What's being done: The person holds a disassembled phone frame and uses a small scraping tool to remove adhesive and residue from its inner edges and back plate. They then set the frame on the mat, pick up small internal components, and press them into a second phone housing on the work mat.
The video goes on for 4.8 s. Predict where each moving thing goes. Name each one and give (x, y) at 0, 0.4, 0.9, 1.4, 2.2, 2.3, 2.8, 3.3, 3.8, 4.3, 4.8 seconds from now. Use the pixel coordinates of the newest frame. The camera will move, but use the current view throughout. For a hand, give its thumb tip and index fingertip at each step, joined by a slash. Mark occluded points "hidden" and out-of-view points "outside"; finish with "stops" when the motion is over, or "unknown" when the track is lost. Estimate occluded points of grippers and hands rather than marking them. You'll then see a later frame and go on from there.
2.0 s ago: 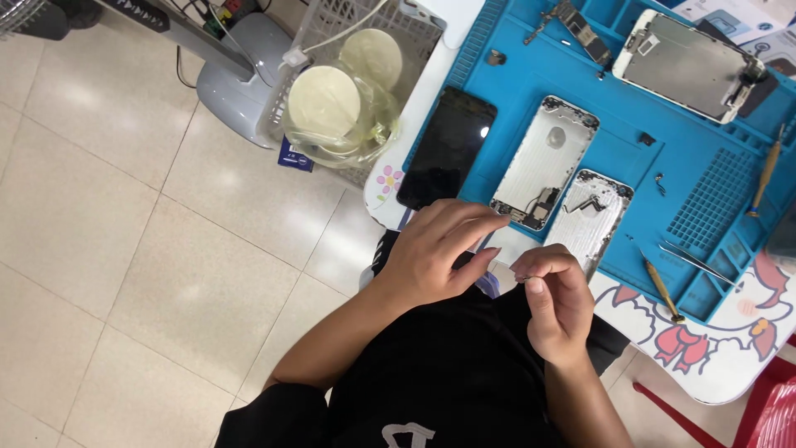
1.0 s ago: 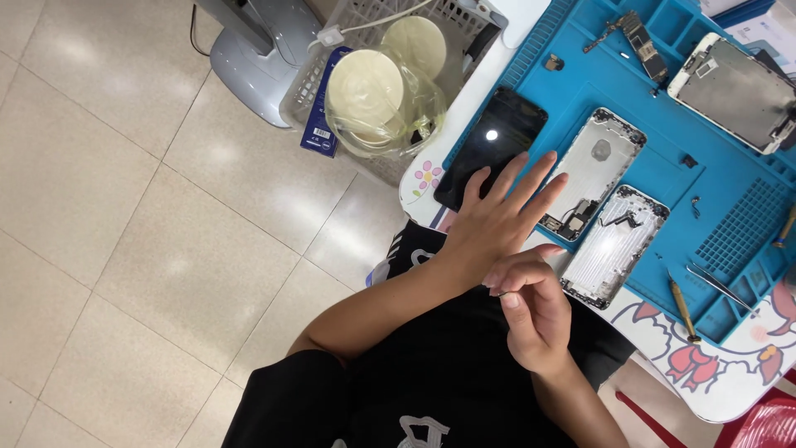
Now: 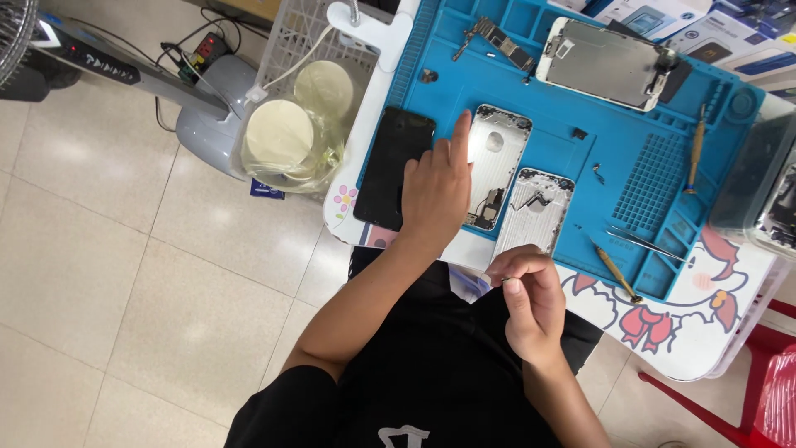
silver phone back housing: (495, 168) (495, 168) (495, 168) (495, 168) (495, 168) (495, 168) (495, 168) (478, 155) (479, 152) (482, 143) (485, 161)
tiny metal phone part: (507, 279) (498, 282) (417, 289) (336, 288) (307, 298) (305, 298) (396, 295) (504, 300) (524, 291) (513, 283) (527, 275)
white lamp cord switch: (255, 95) (255, 95) (255, 95) (255, 95) (249, 112) (243, 113) (228, 93) (228, 93) hidden hidden hidden
left hand: (470, 167)/(461, 114) (462, 163)/(454, 116) (377, 232)/(382, 210) (288, 223)/(288, 204) (246, 123)/(246, 108) (246, 125)/(241, 109) (179, 114)/(164, 96) (480, 214)/(475, 149) (481, 218)/(486, 145) (474, 213)/(491, 141) (462, 214)/(479, 151)
right hand: (509, 279)/(509, 274) (501, 282)/(501, 276) (420, 290)/(419, 282) (339, 289)/(336, 283) (309, 297)/(312, 290) (305, 299)/(308, 292) (397, 297)/(398, 295) (510, 300)/(511, 295) (528, 290)/(530, 284) (516, 282)/(520, 279) (530, 273)/(533, 268)

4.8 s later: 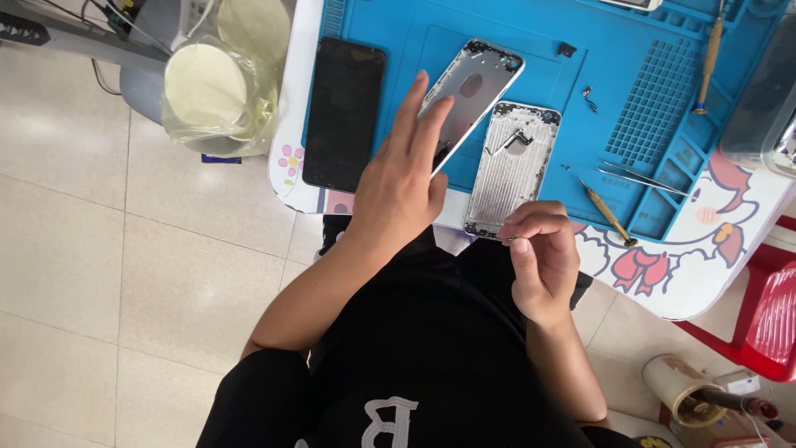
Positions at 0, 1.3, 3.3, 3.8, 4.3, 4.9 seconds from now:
silver phone back housing: (460, 107) (454, 156) (456, 159) (459, 164) stops
tiny metal phone part: (514, 239) (475, 113) hidden hidden hidden (582, 155)
left hand: (437, 175)/(444, 98) (418, 199)/(429, 163) (418, 196)/(427, 162) (426, 191)/(434, 164) (427, 195)/(433, 166) (425, 199)/(434, 171)
right hand: (517, 236)/(521, 230) (488, 119)/(487, 117) unknown

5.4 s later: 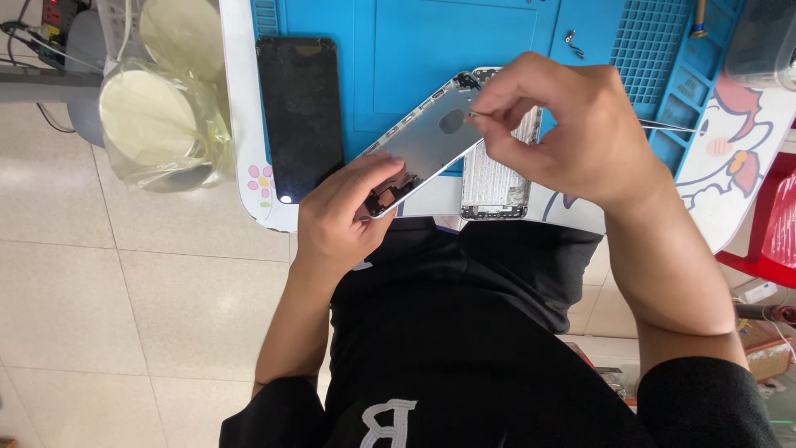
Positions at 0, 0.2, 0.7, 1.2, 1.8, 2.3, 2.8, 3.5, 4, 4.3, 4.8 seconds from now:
tiny metal phone part: (473, 115) (444, 110) (441, 109) (444, 106) (434, 102) (426, 98) (425, 97) (422, 99) (420, 100) hidden hidden
right hand: (482, 112)/(493, 98) (457, 112)/(440, 78) (455, 103)/(450, 93) (463, 107)/(455, 96) (435, 105)/(438, 97) (429, 101)/(436, 94) (433, 98)/(426, 84) (422, 98)/(423, 94) (419, 100)/(424, 91) (417, 96)/(429, 92) (427, 100)/(436, 93)

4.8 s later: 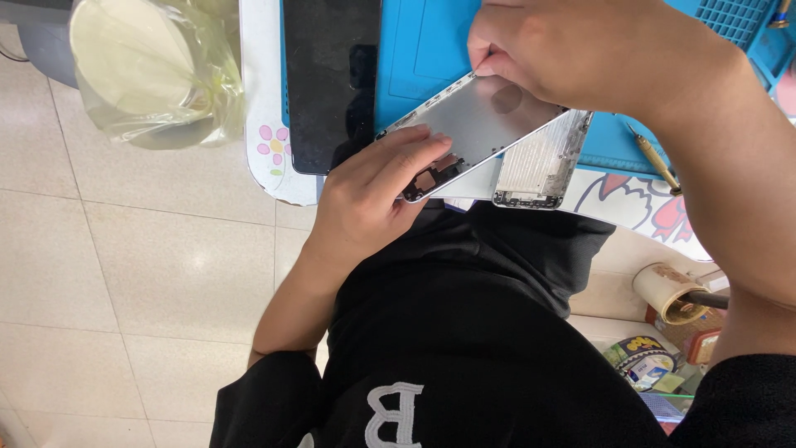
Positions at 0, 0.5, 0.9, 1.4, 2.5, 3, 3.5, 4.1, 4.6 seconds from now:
right hand: (483, 68)/(493, 61) (497, 73)/(510, 65) (481, 62)/(480, 51) (482, 69)/(484, 55) (473, 74)/(491, 64) (514, 69)/(519, 52) (581, 146)/(578, 111) (467, 159)/(501, 71) (457, 162)/(494, 73)

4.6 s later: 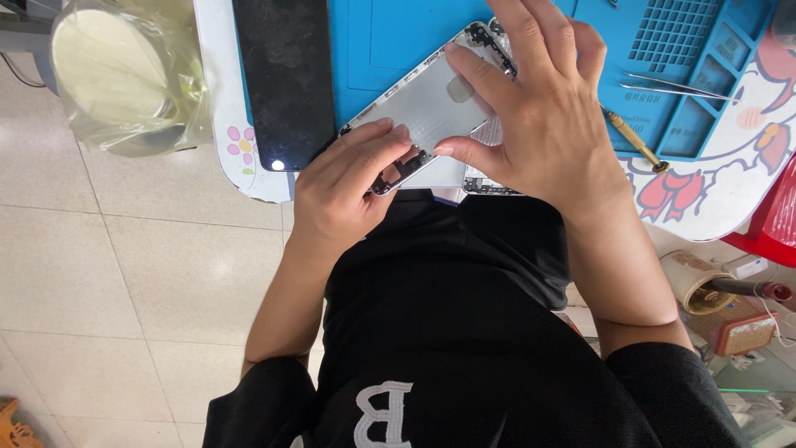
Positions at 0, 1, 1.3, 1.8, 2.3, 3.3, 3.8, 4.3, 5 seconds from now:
silver phone back housing: (430, 109) (445, 112) (443, 111) (445, 111) (447, 111) (439, 120) (433, 121) (439, 121) (442, 119)
black flex cable: (541, 65) (541, 65) (541, 65) (539, 70) (534, 75) (479, 81) (463, 100) (492, 82) (467, 73)
right hand: (425, 148)/(457, 57) (568, 107)/(579, 79) (581, 73)/(578, 51) (568, 80)/(568, 72) (557, 81)/(563, 75) (496, 70)/(498, 72) (491, 84)/(497, 83) (531, 71)/(549, 37) (507, 56)/(499, 59)

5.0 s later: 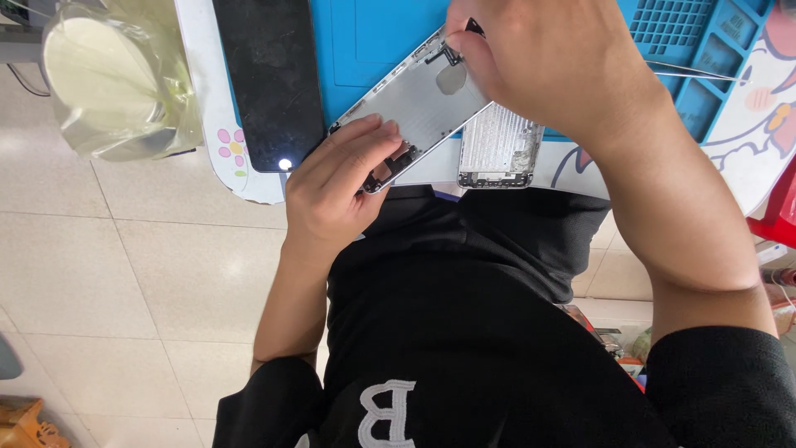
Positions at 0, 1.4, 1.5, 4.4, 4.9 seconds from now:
right hand: (483, 33)/(475, 37) (482, 5)/(524, 10) (484, 5)/(520, 7) unknown

